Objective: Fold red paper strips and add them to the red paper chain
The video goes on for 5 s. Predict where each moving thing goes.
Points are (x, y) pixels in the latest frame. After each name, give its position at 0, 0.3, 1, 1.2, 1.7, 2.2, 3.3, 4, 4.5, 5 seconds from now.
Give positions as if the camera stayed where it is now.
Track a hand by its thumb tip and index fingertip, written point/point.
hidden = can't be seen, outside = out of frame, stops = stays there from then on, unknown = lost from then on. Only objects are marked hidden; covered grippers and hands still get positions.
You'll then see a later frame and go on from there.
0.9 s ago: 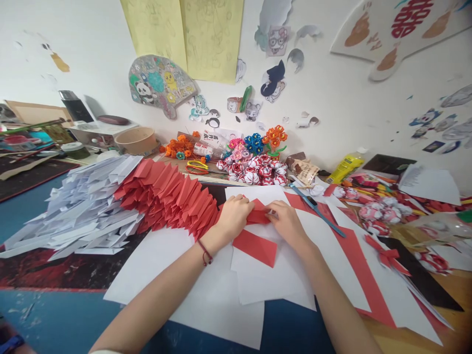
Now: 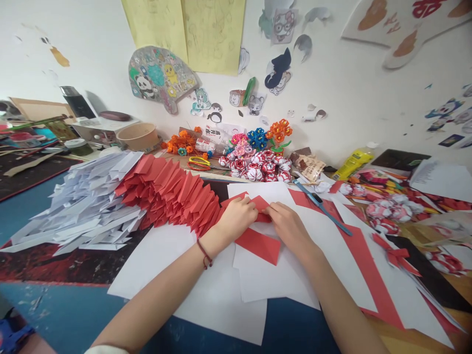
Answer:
left hand: (253, 214)/(252, 217) (252, 216)/(250, 218) (246, 218)/(252, 216) (246, 217)/(251, 213) (248, 214)/(244, 219) (251, 213)/(246, 217) (252, 212)/(262, 216) (246, 216)/(243, 223) (260, 207)/(256, 209) (259, 212)/(256, 209)
right hand: (274, 213)/(265, 220) (274, 217)/(263, 220) (282, 220)/(265, 211) (277, 221)/(269, 206) (271, 224)/(270, 215) (270, 217)/(268, 220) (271, 216)/(273, 218) (274, 215)/(273, 210) (273, 215)/(271, 211) (270, 215)/(271, 213)

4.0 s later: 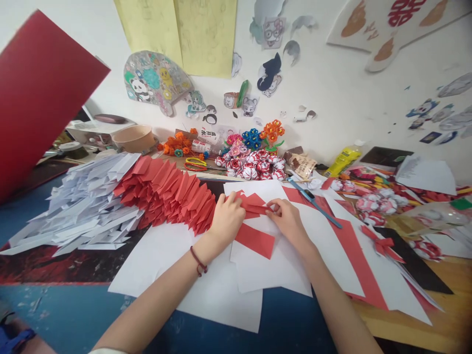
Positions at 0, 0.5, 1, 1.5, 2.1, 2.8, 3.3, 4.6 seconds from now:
narrow red paper strip: (255, 209) (262, 210) (259, 210) (262, 210) (262, 215) (261, 216) (261, 213) (251, 220)
left hand: (242, 213)/(239, 219) (255, 204)/(251, 206) (254, 208)/(251, 206) (257, 210)/(253, 211) (252, 210)/(250, 212) (250, 216)/(246, 219) (255, 210)/(250, 213) (244, 234)/(238, 239)
right hand: (269, 211)/(267, 207) (268, 211)/(266, 208) (265, 211)/(265, 209) (266, 212)/(263, 213) (270, 214)/(268, 219) (276, 218)/(264, 219) (269, 212)/(265, 218) (269, 212)/(258, 212)

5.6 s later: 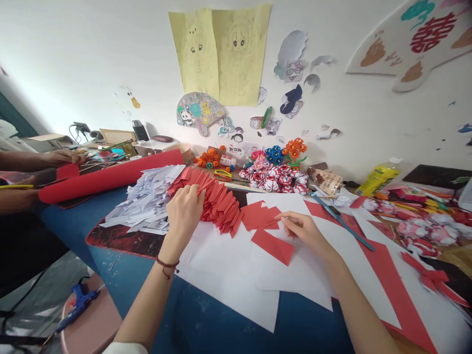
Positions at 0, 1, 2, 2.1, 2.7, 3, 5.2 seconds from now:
red paper rectangle: (273, 247) (280, 251) (290, 213) (293, 214) (292, 214) stops
left hand: (202, 190)/(199, 190) (281, 254)/(279, 240) (288, 206)/(286, 207) (289, 210)/(289, 209) (292, 208)/(294, 206) (294, 208)/(290, 204) (293, 214)/(282, 220)
right hand: (283, 219)/(276, 219) (284, 220)/(278, 220) (291, 209)/(292, 221) (292, 209)/(292, 222) (298, 207)/(293, 214) (299, 206)/(295, 215) unknown

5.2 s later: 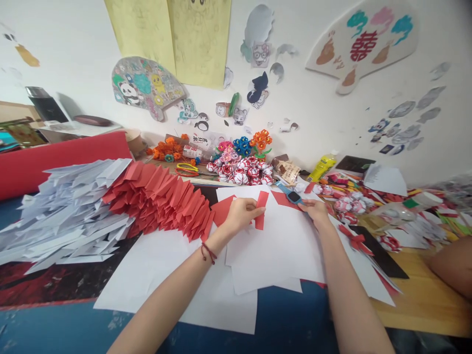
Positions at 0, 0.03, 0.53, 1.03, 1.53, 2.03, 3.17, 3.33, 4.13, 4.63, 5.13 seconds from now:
red paper rectangle: (261, 209) (261, 210) (263, 215) (266, 219) (266, 220) (258, 206) (261, 211) (262, 215) (263, 215) stops
blue smartwatch: (292, 197) (292, 197) (298, 188) (304, 214) (305, 216) (306, 216) (323, 254) (327, 262) (317, 236) (317, 244) (315, 244)
left hand: (267, 209)/(256, 216) (267, 209)/(256, 216) (269, 215)/(254, 219) (272, 219)/(254, 221) (271, 220)/(256, 222) (262, 204)/(254, 212) (263, 210)/(251, 216) (262, 215)/(252, 219) (262, 219)/(260, 224) (263, 219)/(261, 223) (265, 215)/(263, 221)

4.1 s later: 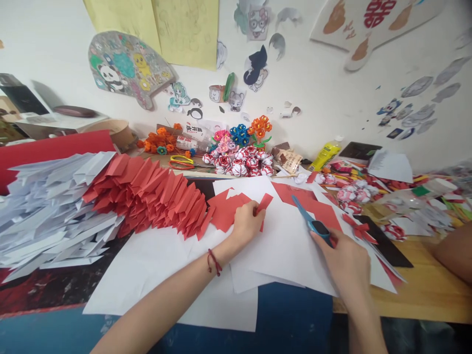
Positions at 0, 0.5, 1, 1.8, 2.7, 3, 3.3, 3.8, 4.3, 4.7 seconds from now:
red paper rectangle: (263, 208) (263, 208) (265, 207) (250, 202) (251, 207) (252, 211) (254, 205) (254, 200) (258, 196) (251, 197)
left hand: (261, 213)/(259, 218) (262, 212)/(261, 217) (264, 209)/(262, 215) (249, 187)/(248, 190) (250, 188)/(249, 195) (248, 190)/(244, 203) (254, 195)/(246, 210) (255, 199)/(247, 210) (254, 200)/(249, 210) (248, 192)/(250, 199)
right hand: (317, 232)/(326, 233) (321, 237)/(331, 240) (317, 228)/(327, 229) (250, 192)/(249, 201) (251, 197)/(252, 203) (253, 198)/(256, 207) (256, 194)/(259, 202) (259, 189)/(261, 197) (265, 186)/(267, 194) (253, 193)/(255, 199)

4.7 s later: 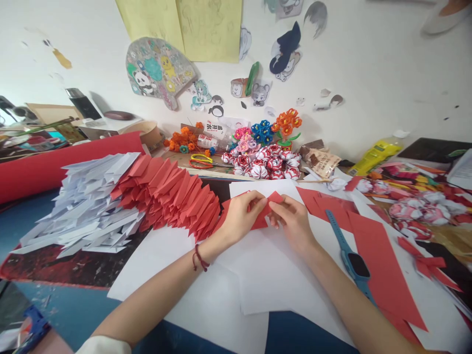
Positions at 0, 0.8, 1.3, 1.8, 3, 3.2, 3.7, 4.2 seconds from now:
red paper rectangle: (268, 206) (279, 201) (270, 211) (265, 214) (259, 212) (259, 212) (263, 204) (265, 210)
left hand: (265, 200)/(267, 208) (258, 206)/(259, 212) (257, 192)/(255, 199) (255, 192)/(252, 203) (253, 196)/(249, 207) (254, 196)/(254, 203) (264, 199)/(262, 196) (257, 198)/(258, 204)
right hand: (270, 202)/(273, 208) (301, 190)/(300, 205) (283, 194)/(278, 193) (267, 205)/(266, 209) (255, 217)/(253, 207) (255, 217)/(252, 208) (262, 208)/(256, 204) (264, 206)/(264, 210)

